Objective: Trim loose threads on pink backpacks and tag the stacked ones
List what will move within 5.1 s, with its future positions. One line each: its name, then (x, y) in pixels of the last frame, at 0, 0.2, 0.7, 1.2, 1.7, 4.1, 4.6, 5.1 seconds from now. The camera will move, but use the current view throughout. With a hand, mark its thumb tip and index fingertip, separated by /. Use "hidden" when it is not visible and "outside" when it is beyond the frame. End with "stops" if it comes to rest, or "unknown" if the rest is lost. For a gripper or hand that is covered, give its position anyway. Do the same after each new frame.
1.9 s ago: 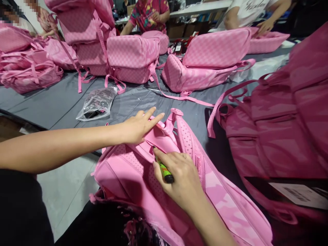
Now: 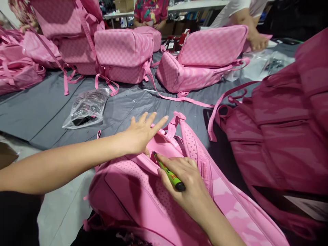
green thread-trimming pen: (171, 175) (173, 181) (171, 176) (172, 173) (181, 174) (157, 156) (146, 136) (179, 133)
pink patterned backpack: (161, 191) (164, 193) (162, 191) (159, 189) (155, 185) (113, 167) (118, 189) (126, 195)
clear plastic bag of tags: (87, 109) (87, 109) (87, 109) (87, 109) (87, 109) (79, 109) (63, 109) (63, 109)
black card tag: hidden hidden hidden hidden hidden (76, 121) (122, 126) (151, 136)
left hand: (146, 153)/(167, 118) (147, 148)/(168, 121) (148, 142)/(166, 123) (148, 143)/(165, 123) (148, 142)/(164, 123) (88, 119)/(90, 120) (114, 126)/(125, 129) (123, 141)/(128, 126)
right hand: (161, 168)/(156, 158) (164, 172)/(158, 162) (164, 167)/(159, 159) (164, 165)/(160, 157) (173, 166)/(168, 161) (147, 151)/(146, 148) (120, 125)/(128, 129) (155, 134)/(156, 133)

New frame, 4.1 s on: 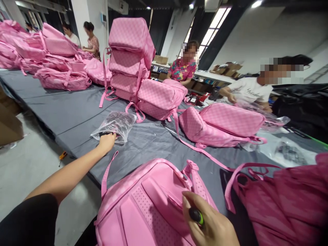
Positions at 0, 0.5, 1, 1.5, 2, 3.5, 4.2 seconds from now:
green thread-trimming pen: (196, 216) (199, 196) (226, 205) (192, 197) (182, 202) (162, 178) (158, 174)
pink patterned backpack: (151, 208) (165, 242) outside (162, 235) (166, 237) outside outside
clear plastic bag of tags: (115, 126) (117, 130) (117, 130) (122, 127) (174, 143) (189, 151) (189, 151)
black card tag: (106, 135) (173, 173) (193, 192) (176, 197) (172, 197) hidden hidden
left hand: (117, 137)/(116, 138) (169, 171)/(170, 174) (165, 184)/(180, 176) (127, 136)/(117, 124) (161, 159)/(168, 154) (152, 185)/(153, 164) (151, 184)/(153, 163)
right hand: (185, 206)/(181, 199) (180, 176)/(174, 176) (201, 194)/(196, 189) (185, 198)/(180, 198) (183, 210)/(177, 209) (155, 183)/(155, 185) (153, 183)/(156, 182)

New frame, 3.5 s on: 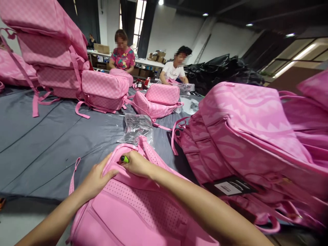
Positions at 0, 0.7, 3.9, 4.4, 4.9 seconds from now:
green thread-trimming pen: (125, 159) (121, 158) hidden outside (171, 224)
pink patterned backpack: (138, 205) (136, 204) outside stops
pink patterned backpack: (256, 123) (256, 123) (214, 162) (144, 210) (144, 203)

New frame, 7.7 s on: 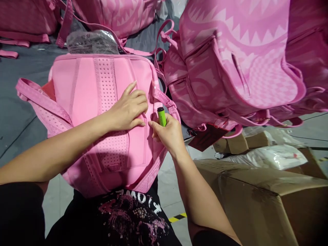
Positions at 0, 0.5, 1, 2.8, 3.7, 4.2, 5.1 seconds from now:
green thread-trimming pen: (162, 118) (162, 123) (149, 123) hidden (197, 127) (169, 121) (164, 122)
pink patterned backpack: (105, 123) (104, 120) (103, 113) (97, 119) (110, 132) (109, 130) (109, 129)
left hand: (151, 124)/(143, 116) (151, 123)/(145, 116) (144, 116)/(144, 116) (146, 123)/(145, 115) (139, 118)/(138, 106) (141, 116)/(139, 115) (141, 115)/(139, 113)
right hand: (148, 122)/(154, 122) (155, 124)/(153, 121) (150, 123)/(147, 124) unknown

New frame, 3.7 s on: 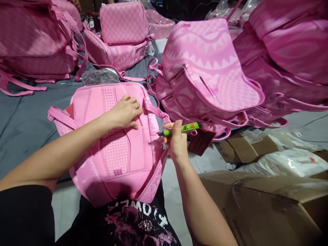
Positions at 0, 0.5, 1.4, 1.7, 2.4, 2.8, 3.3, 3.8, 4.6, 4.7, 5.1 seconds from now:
green thread-trimming pen: (180, 129) (160, 127) (157, 128) (156, 167) (201, 180) (140, 156) (139, 165) (144, 143) (137, 133) (138, 135) (140, 135)
pink patterned backpack: (115, 140) (114, 138) (114, 137) (115, 139) (125, 183) (122, 185) (126, 177) (127, 167) (126, 159) stops
left hand: (138, 127)/(136, 118) (140, 126)/(138, 124) (139, 125)/(138, 123) (134, 126)/(132, 119) (126, 149)/(124, 147) (116, 145)/(119, 143) (120, 135)/(131, 106) (123, 131)/(134, 104) (125, 120)/(132, 103) (125, 120)/(131, 102) (123, 124)/(132, 104)
right hand: (175, 119)/(165, 128) (149, 121)/(148, 127) (148, 122)/(147, 128) (145, 160)/(145, 147) (181, 172)/(184, 154) (127, 152)/(124, 136) (129, 160)/(124, 148) (133, 147)/(130, 137) (131, 136)/(126, 134) (132, 135)/(126, 133) (133, 134)/(128, 131)

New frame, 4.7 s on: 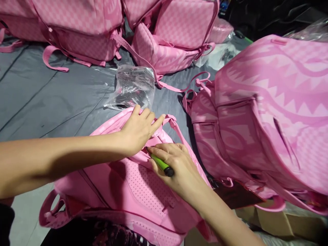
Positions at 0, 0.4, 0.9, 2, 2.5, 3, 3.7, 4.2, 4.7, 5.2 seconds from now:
green thread-trimming pen: (161, 164) (164, 164) (165, 159) (143, 148) (139, 164) (134, 186) (141, 169) (141, 162) (133, 174) (131, 171)
pink patterned backpack: (133, 181) (136, 182) (138, 181) (116, 164) (109, 163) (114, 181) (130, 193) (130, 192) (130, 181) (134, 174)
left hand: (149, 134)/(164, 117) (145, 138)/(165, 119) (147, 133)/(164, 118) (129, 139)/(145, 108) (113, 139)/(138, 111) (113, 147)/(135, 118) (119, 138)/(140, 117) (114, 134)/(133, 111) (111, 132)/(133, 109) (104, 132)/(129, 102)
right hand: (153, 160)/(147, 154) (154, 159)/(149, 151) (152, 154)/(148, 150) (138, 150)/(135, 141) unknown

